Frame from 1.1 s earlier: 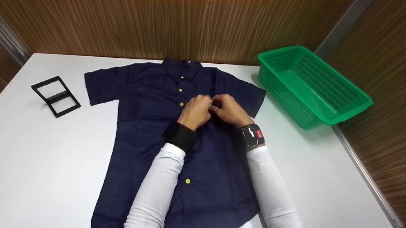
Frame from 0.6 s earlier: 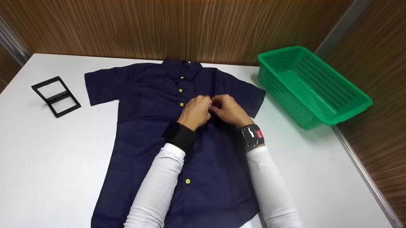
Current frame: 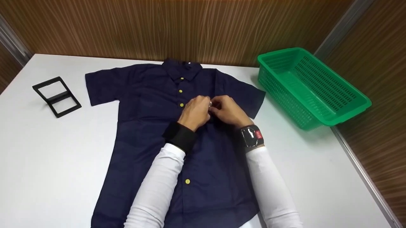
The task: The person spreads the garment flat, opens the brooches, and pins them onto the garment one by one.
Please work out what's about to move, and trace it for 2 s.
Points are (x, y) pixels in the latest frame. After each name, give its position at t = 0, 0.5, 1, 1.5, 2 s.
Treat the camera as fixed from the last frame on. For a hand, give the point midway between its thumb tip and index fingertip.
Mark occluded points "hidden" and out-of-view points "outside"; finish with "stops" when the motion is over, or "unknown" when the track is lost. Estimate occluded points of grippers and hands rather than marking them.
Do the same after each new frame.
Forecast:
round white brooch with orange flower: (211, 104) (211, 104) (212, 106) (207, 112) hidden

